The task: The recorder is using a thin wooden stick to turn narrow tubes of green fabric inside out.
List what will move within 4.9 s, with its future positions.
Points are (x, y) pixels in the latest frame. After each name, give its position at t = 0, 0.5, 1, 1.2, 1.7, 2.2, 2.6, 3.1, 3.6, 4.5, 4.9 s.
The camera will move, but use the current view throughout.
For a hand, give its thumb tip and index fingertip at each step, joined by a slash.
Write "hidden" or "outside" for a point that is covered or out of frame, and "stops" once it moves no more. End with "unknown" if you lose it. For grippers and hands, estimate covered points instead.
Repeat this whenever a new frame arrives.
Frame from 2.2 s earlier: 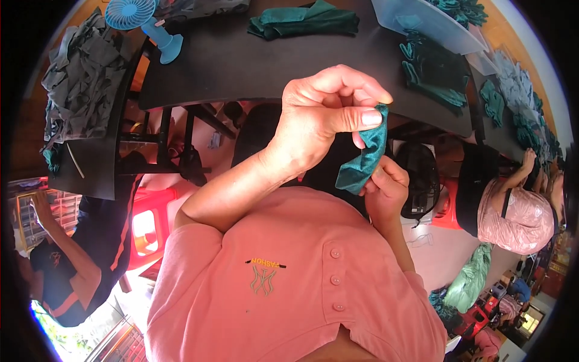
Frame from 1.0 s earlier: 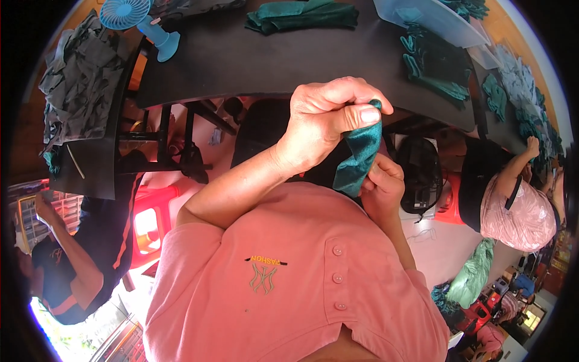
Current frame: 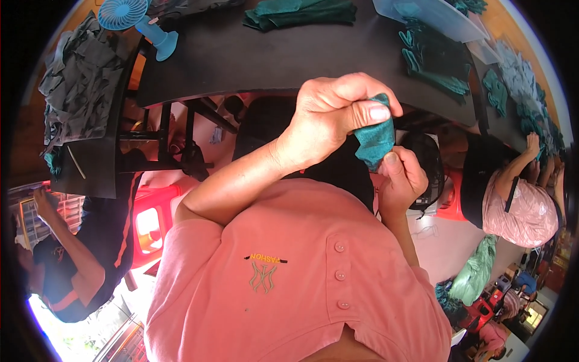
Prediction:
green velvet fabric tube: (375, 138) (376, 132) (368, 133) (366, 136) (365, 145) (372, 139) (368, 136) (368, 136) (368, 141) stops
left hand: (386, 114)/(396, 110) (380, 103)/(382, 70) (377, 104)/(379, 88) (378, 107)/(382, 97) (387, 122)/(391, 117) (383, 122)/(395, 110) (365, 114)/(363, 123) (355, 112)/(353, 126) (357, 126)/(353, 134) (357, 128)/(357, 138) (353, 133)/(359, 140)
right hand: (388, 153)/(385, 156) (387, 154)/(380, 160) (384, 155)/(378, 159) (381, 157)/(375, 160) (380, 159)/(371, 162) (383, 158)/(375, 160) (379, 163)/(372, 174) (378, 164)/(373, 180) (379, 164)/(372, 177) (380, 168)/(373, 181) (383, 167)/(376, 182)

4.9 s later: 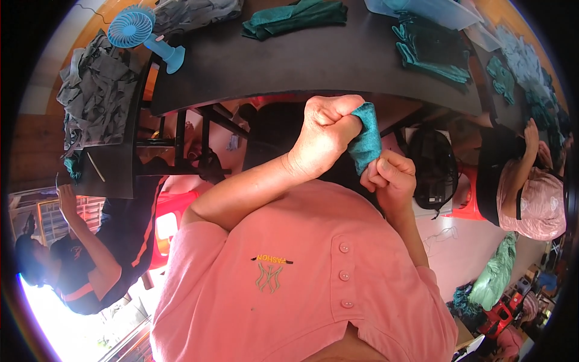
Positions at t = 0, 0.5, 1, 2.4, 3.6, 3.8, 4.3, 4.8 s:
green velvet fabric tube: (366, 138) (379, 129) (361, 85) (377, 99) (371, 107) (366, 109) (368, 117) (374, 117)
left hand: (346, 127)/(351, 133) (352, 115)/(381, 100) (375, 156)/(384, 152) (355, 96)/(352, 90) (349, 82)/(369, 74) (345, 82)/(359, 80) (348, 87)/(359, 78) (359, 92)/(368, 85)
right hand: (382, 161)/(377, 177) (394, 156)/(388, 169) (394, 139)/(391, 150) (387, 137)/(380, 138) (392, 140)/(387, 143) (387, 142)/(383, 144) (389, 145)/(383, 146) (388, 146)/(381, 148)

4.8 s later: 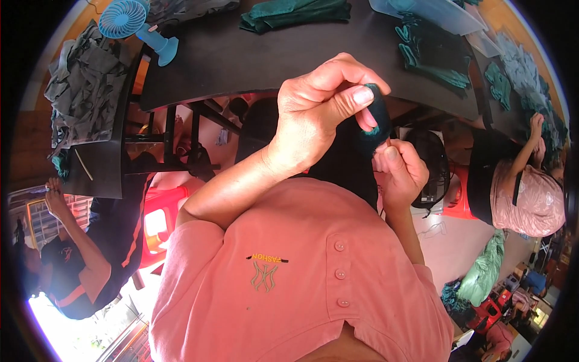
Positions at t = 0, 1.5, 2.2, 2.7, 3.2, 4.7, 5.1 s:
green velvet fabric tube: (378, 119) (361, 121) (371, 116) (380, 111) (370, 94) (397, 99) (390, 125)
thin wooden stick: (388, 142) (375, 149) (383, 144) (395, 141) (420, 140) (464, 52) (474, 86)
left hand: (370, 95)/(379, 89) (356, 95)/(360, 102) (371, 92)/(376, 78) (369, 93)/(367, 84) (367, 73)/(364, 60) (394, 126)/(391, 133) (398, 109)/(393, 132)
right hand: (389, 148)/(381, 150) (378, 155)/(369, 161) (385, 149)/(377, 160) (394, 147)/(384, 152) (407, 160)/(407, 156) (433, 37)/(439, 31) (439, 91)/(439, 75)

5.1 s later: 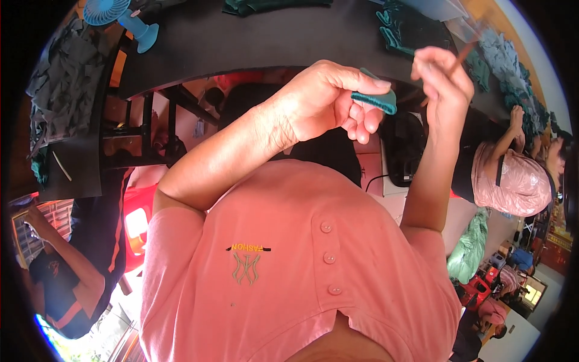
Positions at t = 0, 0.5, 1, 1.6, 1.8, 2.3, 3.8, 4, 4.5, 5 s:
green velvet fabric tube: (376, 98) (387, 85) (373, 84) (371, 94) (369, 94) (357, 75) (343, 84) (334, 80) (328, 85) (318, 85)
thin wooden stick: (455, 64) (463, 93) (456, 82) (449, 73) (447, 64) (413, 35) (360, 140) (357, 142) (351, 141) (346, 116)
left hand: (384, 82)/(379, 104) (376, 62)/(378, 105) (376, 65)/(375, 63) (380, 75)/(381, 70) (375, 105)/(376, 102) (355, 84)/(367, 115) (339, 83)/(340, 88) (327, 74)/(332, 82) (322, 79)/(338, 93) (318, 84)/(330, 89)
right hand: (421, 68)/(421, 54) (395, 98)/(406, 88) (395, 84)/(404, 74) (394, 74)/(402, 65) (401, 58)/(407, 53) (405, 42)/(401, 43) (367, 155)/(360, 158) (362, 158)/(356, 161) (355, 153)/(348, 156) (348, 127)/(344, 131)

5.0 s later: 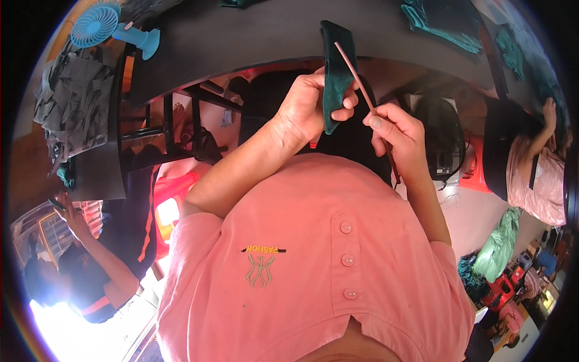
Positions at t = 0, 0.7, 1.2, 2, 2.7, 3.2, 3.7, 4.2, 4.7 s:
green velvet fabric tube: (337, 74) (298, 69) (307, 62) (331, 68) (343, 69) (370, 82) (365, 86) (367, 93) (371, 96)
thin wooden stick: (371, 108) (339, 124) (352, 126) (361, 112) (369, 112) (385, 111) (383, 114) (383, 119) (384, 123)
left hand: (337, 73)/(351, 78) (293, 73)/(308, 75) (299, 73)/(305, 63) (322, 81)/(316, 59) (332, 69)/(340, 52) (328, 67)/(339, 31) (336, 54)/(352, 45) (352, 71)/(356, 47) (359, 68)/(365, 50)
right hand: (373, 121)/(369, 124) (348, 140)/(350, 146) (357, 140)/(360, 148) (359, 119)/(356, 126) (371, 131)/(368, 126) (382, 127)/(383, 117) (382, 131)/(384, 122) (381, 135)/(383, 125) (383, 134)/(377, 127)

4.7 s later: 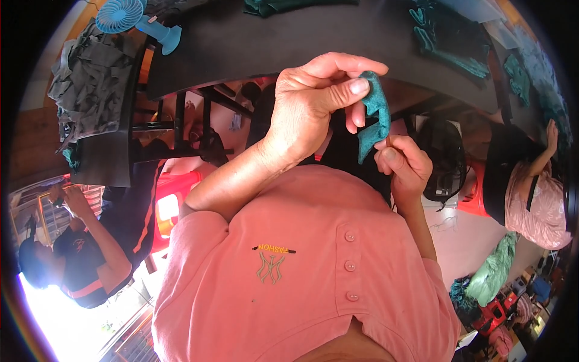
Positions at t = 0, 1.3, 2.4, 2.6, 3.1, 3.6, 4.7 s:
left hand: (368, 86)/(374, 69) (357, 72)/(370, 74) (355, 80)/(367, 81) (356, 83)/(367, 84) (364, 87)/(373, 90) (361, 82)/(375, 84) (368, 80)/(376, 73)
right hand: (385, 151)/(380, 144) (381, 147)/(374, 145) (380, 149)/(379, 147) (380, 149)/(379, 148) (384, 155)/(378, 158) (386, 146)/(388, 143) (390, 146)/(387, 144)

